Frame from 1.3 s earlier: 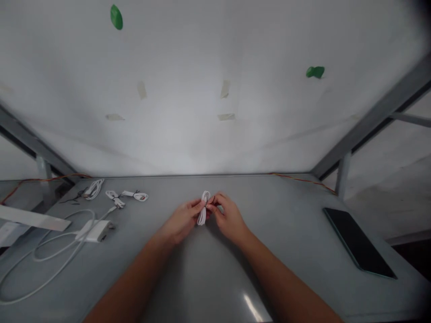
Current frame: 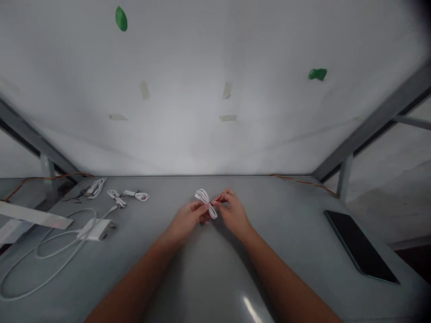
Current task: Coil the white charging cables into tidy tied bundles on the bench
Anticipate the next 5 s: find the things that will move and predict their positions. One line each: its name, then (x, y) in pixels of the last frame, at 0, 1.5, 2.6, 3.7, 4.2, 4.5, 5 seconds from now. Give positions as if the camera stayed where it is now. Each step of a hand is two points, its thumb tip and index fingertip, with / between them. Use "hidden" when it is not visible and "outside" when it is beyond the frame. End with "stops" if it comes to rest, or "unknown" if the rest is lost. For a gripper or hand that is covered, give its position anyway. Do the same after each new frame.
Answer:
white charging cable: (206, 204) (211, 195) (211, 195) (211, 195) (211, 195) (205, 192) (135, 187)
black twist tie: (211, 203) (217, 195) (217, 195) (217, 195) (217, 195) (213, 194) (144, 184)
left hand: (211, 205)/(211, 209) (193, 201)/(190, 190) (194, 200)/(192, 189) (194, 200)/(192, 189) (205, 204)/(207, 188) (213, 206)/(217, 202) (150, 192)/(145, 185)
right hand: (213, 201)/(214, 205) (229, 199)/(231, 188) (228, 198)/(229, 186) (228, 198)/(229, 186) (229, 196)/(230, 186) (236, 191)/(230, 185) (233, 196)/(227, 194)

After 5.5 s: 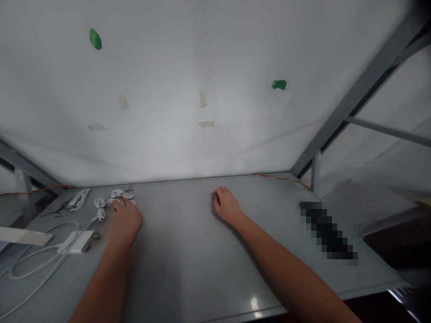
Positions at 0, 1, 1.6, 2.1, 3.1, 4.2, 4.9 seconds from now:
white charging cable: (125, 203) (126, 204) (194, 203) (192, 206) (199, 206) (199, 210) (177, 203)
black twist tie: hidden hidden hidden hidden (199, 204) (206, 206) (201, 221)
left hand: (134, 207)/(131, 201) (140, 202)/(137, 202) (196, 209)/(193, 209) unknown
right hand: (218, 198)/(212, 197) (212, 202)/(208, 202) (198, 203)/(195, 206) (197, 202)/(194, 209) (200, 201)/(204, 208) (202, 205)/(203, 213) (212, 219)/(215, 226)

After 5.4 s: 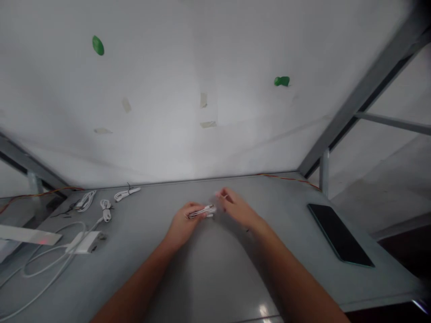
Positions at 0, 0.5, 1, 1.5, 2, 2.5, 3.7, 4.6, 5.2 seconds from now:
white charging cable: (127, 192) (130, 191) (143, 191) (190, 203) (192, 212) (194, 212) (170, 208) (237, 189) (237, 189)
white charging cable: (203, 212) (242, 190) (250, 193) stops
white charging cable: (106, 210) (106, 210) (106, 210) (106, 210) (106, 210) (106, 210) (106, 210) (106, 208) (192, 200)
black twist tie: (129, 188) hidden hidden hidden (202, 206) (203, 204) (250, 212) (257, 225) (257, 225)
left hand: (206, 212)/(207, 211) (142, 194)/(134, 184) (148, 192)/(149, 193) (190, 200)/(195, 206) (191, 198)/(197, 202) (203, 210)/(202, 207) (174, 193)/(175, 198) (116, 212)/(115, 208) (194, 203)/(193, 196)
right hand: (215, 196)/(218, 206) (246, 190)/(242, 190) (213, 200)/(211, 205) (199, 200)/(198, 217) (203, 207)/(199, 212) (198, 206)/(199, 216) (262, 220)/(273, 229) (235, 195)/(235, 185) (199, 201)/(199, 214)

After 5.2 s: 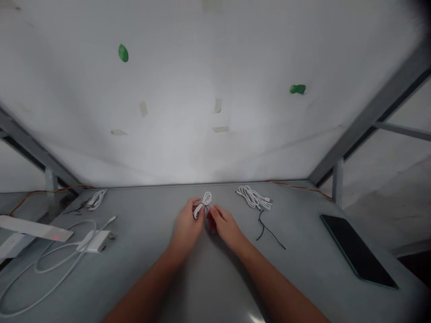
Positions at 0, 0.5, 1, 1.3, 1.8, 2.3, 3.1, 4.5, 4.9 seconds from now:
white charging cable: (203, 205) (212, 207) (207, 215) (207, 204) (216, 222) (178, 199) (200, 216) stops
black twist tie: (203, 205) (214, 206) (212, 211) (213, 209) (214, 217) (257, 227) (264, 231) stops
left hand: (204, 207)/(202, 200) (214, 213)/(205, 199) (213, 212)/(213, 209) (195, 198)/(198, 193) (209, 221)/(217, 215) (185, 196)/(185, 200) (205, 210)/(209, 215) (200, 202)/(206, 208) (200, 204)/(205, 207)
right hand: (208, 206)/(208, 219) (214, 206)/(217, 216) (209, 214)/(209, 226) (214, 215)/(214, 223) (211, 216)/(219, 226) (264, 236)/(273, 243) (208, 219)/(202, 215) (216, 211)/(220, 210) (223, 221)/(219, 220)

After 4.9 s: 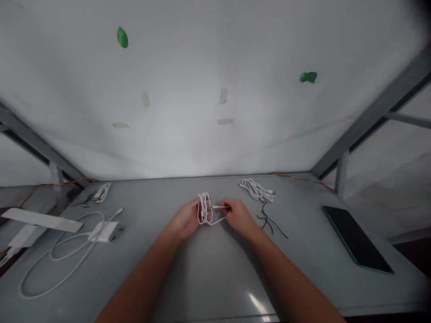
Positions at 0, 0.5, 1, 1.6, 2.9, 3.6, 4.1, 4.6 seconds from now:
white charging cable: (207, 209) (213, 219) (218, 208) (216, 211) (211, 207) (212, 203) (204, 195) (210, 200)
left hand: (205, 197)/(209, 199) (208, 213)/(212, 210) (207, 206)/(204, 197) (215, 210)/(219, 204) (177, 188)/(180, 189) (207, 199)/(208, 207) unknown
right hand: (227, 213)/(224, 212) (231, 201)/(236, 202) unknown

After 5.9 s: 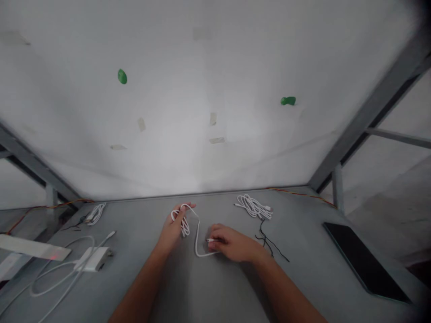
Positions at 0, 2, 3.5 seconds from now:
white charging cable: (190, 224) (203, 228) (208, 232)
left hand: (187, 204)/(192, 204) (148, 226)/(145, 224) (202, 229)/(207, 228)
right hand: (209, 246)/(211, 252) (262, 213)/(260, 216) (203, 234)/(203, 228)

